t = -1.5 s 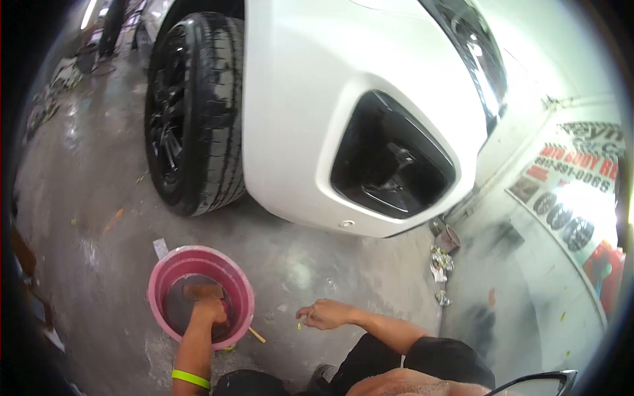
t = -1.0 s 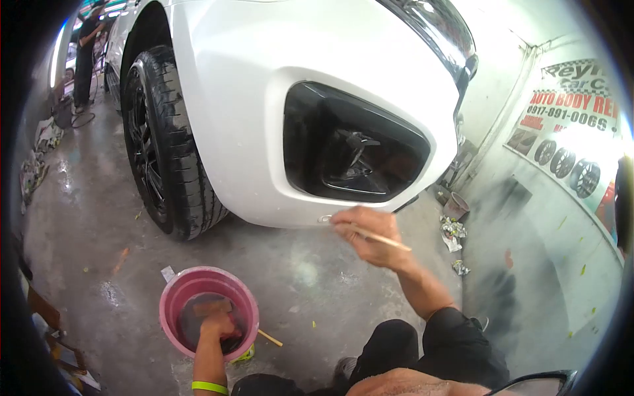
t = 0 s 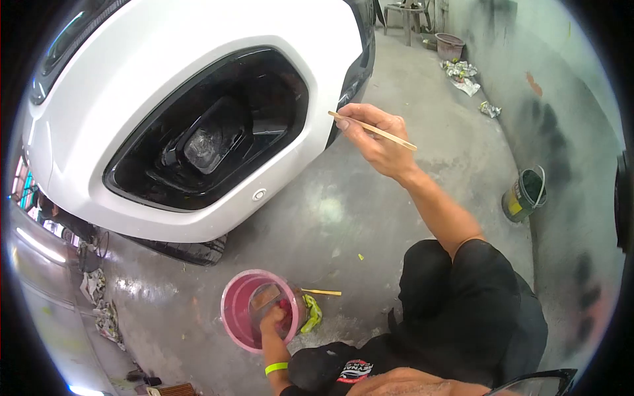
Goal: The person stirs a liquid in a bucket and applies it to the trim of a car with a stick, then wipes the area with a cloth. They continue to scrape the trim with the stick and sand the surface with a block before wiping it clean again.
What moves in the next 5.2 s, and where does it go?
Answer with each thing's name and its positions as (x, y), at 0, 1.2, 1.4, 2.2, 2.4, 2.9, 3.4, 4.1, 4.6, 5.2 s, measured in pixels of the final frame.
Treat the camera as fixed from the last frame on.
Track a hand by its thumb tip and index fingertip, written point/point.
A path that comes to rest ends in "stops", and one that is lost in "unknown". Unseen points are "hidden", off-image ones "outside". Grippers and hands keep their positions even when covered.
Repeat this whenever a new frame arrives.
thin wooden stick: (373, 130) (193, 108) (141, 184) (103, 175) (109, 201) (113, 212) (120, 214) (112, 199) (104, 196) (110, 199)
pink cloth: (283, 315) (286, 304) stops
left hand: (289, 311)/(280, 310) (295, 308)/(286, 307) (290, 305)/(285, 304) (286, 304)/(277, 296) stops
right hand: (347, 119)/(342, 112) (162, 119)/(153, 112) (133, 198)/(128, 191) (100, 191)/(99, 182) (101, 203)/(97, 204) (101, 211)/(97, 211) (107, 208)/(98, 214) (105, 205)/(100, 195) stops

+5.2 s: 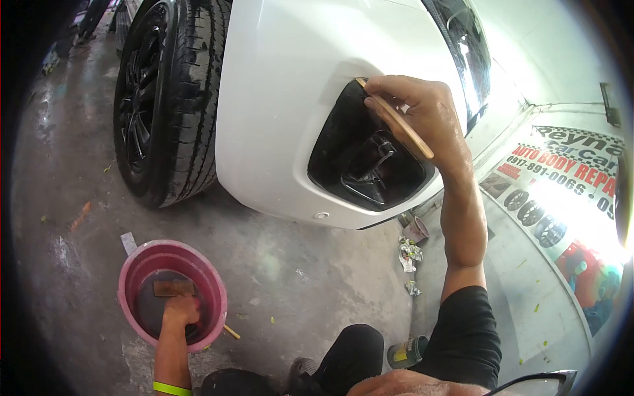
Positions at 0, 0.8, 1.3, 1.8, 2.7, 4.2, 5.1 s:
thin wooden stick: (395, 116) (403, 123) (398, 123) (394, 123) (395, 125) (405, 126) (408, 128)
right hand: (373, 95)/(374, 89) (386, 95)/(375, 80) (389, 101)/(375, 77) (384, 102)/(370, 81) (386, 103)/(369, 82) (383, 94)/(378, 83) (389, 94)/(381, 83)

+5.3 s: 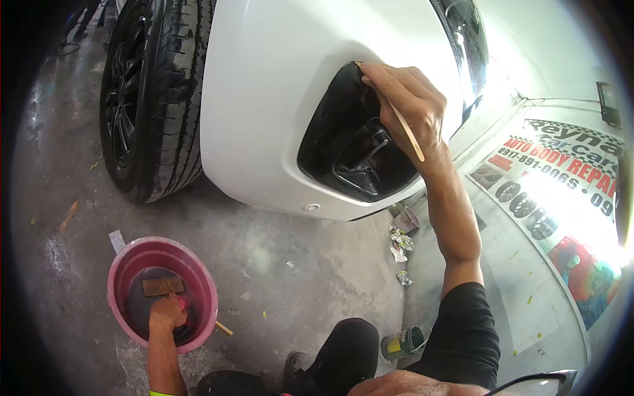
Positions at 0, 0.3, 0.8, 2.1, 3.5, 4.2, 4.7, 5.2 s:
thin wooden stick: (395, 110) (404, 109) (398, 110) (397, 110) (391, 115) (421, 136) (404, 101) (406, 112)
right hand: (381, 78)/(369, 65) (385, 84)/(373, 61) (380, 82)/(370, 62) (374, 77)/(369, 66) (373, 89)/(364, 71) (390, 94)/(388, 84) (374, 75)/(374, 65) (383, 79)/(380, 67)

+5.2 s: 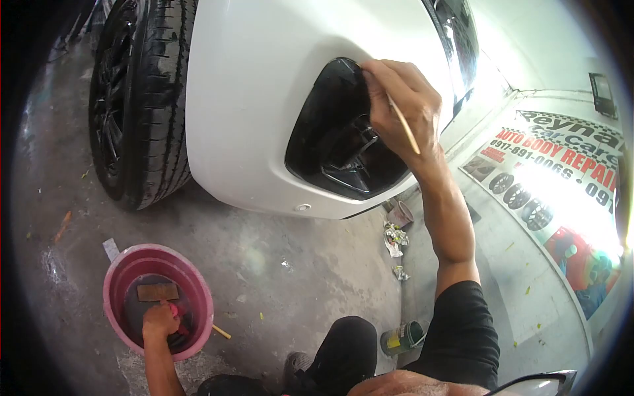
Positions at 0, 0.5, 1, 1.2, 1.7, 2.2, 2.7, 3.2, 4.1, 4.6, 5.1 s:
thin wooden stick: (394, 107) (396, 106) (387, 107) (381, 110) (390, 109) (389, 111) (387, 100) (400, 103) (395, 99) (400, 87) (400, 95)

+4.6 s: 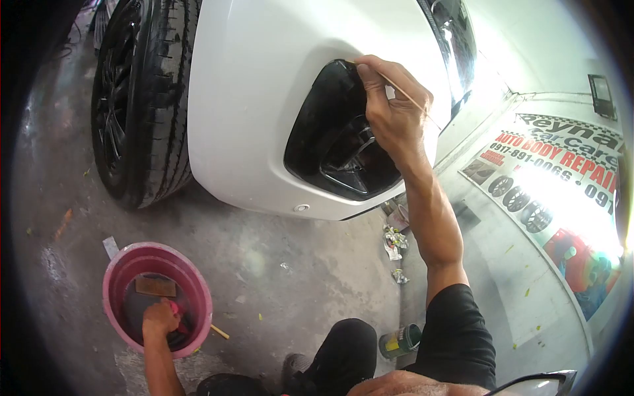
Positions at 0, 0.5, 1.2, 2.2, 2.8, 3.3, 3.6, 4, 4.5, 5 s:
thin wooden stick: (396, 88) (397, 96) (398, 91) (406, 97) (367, 97) (439, 205) (449, 213) (451, 217) (435, 211) (289, 237)
pink cloth: (174, 309) (174, 309) (174, 309) (175, 308) (175, 309) (175, 325) (171, 327) (260, 221) (303, 91) (185, 288)
left hand: (179, 314)/(162, 301) (180, 314)/(164, 303) (179, 314)/(164, 302) (181, 314)/(163, 300) (180, 313)/(165, 299) (178, 329)/(173, 321) (178, 331)/(175, 330) (266, 223)/(260, 184) (316, 58)/(342, 41) (201, 251)/(201, 239)
right hand: (361, 66)/(360, 59) (368, 68)/(367, 63) (365, 66)/(364, 61) (368, 72)/(363, 66) (360, 74)/(352, 64) (425, 185)/(429, 177) (441, 194)/(441, 186) (444, 197)/(443, 189) (425, 193)/(424, 185) (268, 239)/(263, 234)

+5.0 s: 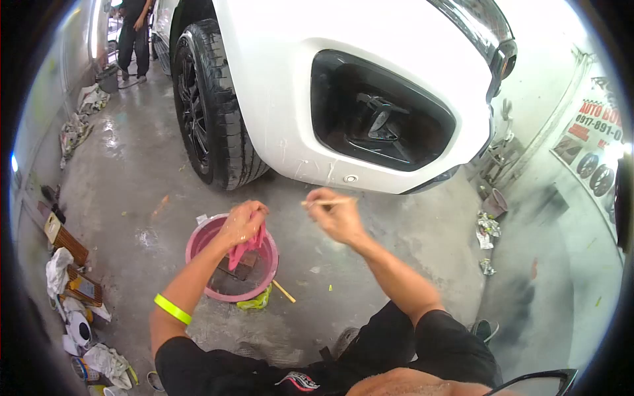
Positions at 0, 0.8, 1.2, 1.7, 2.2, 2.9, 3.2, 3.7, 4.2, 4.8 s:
thin wooden stick: (330, 202) (303, 218) (306, 226) (302, 210) (282, 237) (291, 248) (353, 127) (358, 68) (342, 69) (351, 62)
pink cloth: (248, 243) (265, 241) (270, 240) (267, 237) (259, 231) (267, 239) (253, 222) (262, 237) (260, 239) (257, 239)
left hand: (263, 214)/(266, 206) (275, 231)/(275, 220) (274, 228)/(275, 225) (271, 221)/(274, 221) (270, 219)/(273, 211) (274, 223)/(278, 223) (259, 213)/(257, 211) (265, 235)/(264, 232) (263, 235)/(261, 233) (262, 236)/(259, 234)
right hand: (310, 202)/(308, 198) (291, 219)/(286, 217) (285, 227)/(283, 224) (285, 217)/(286, 214) (283, 250)/(278, 242) (290, 245)/(290, 243) (322, 107)/(317, 104) (324, 54)/(334, 55) (317, 59)/(316, 50) (322, 58)/(319, 51)

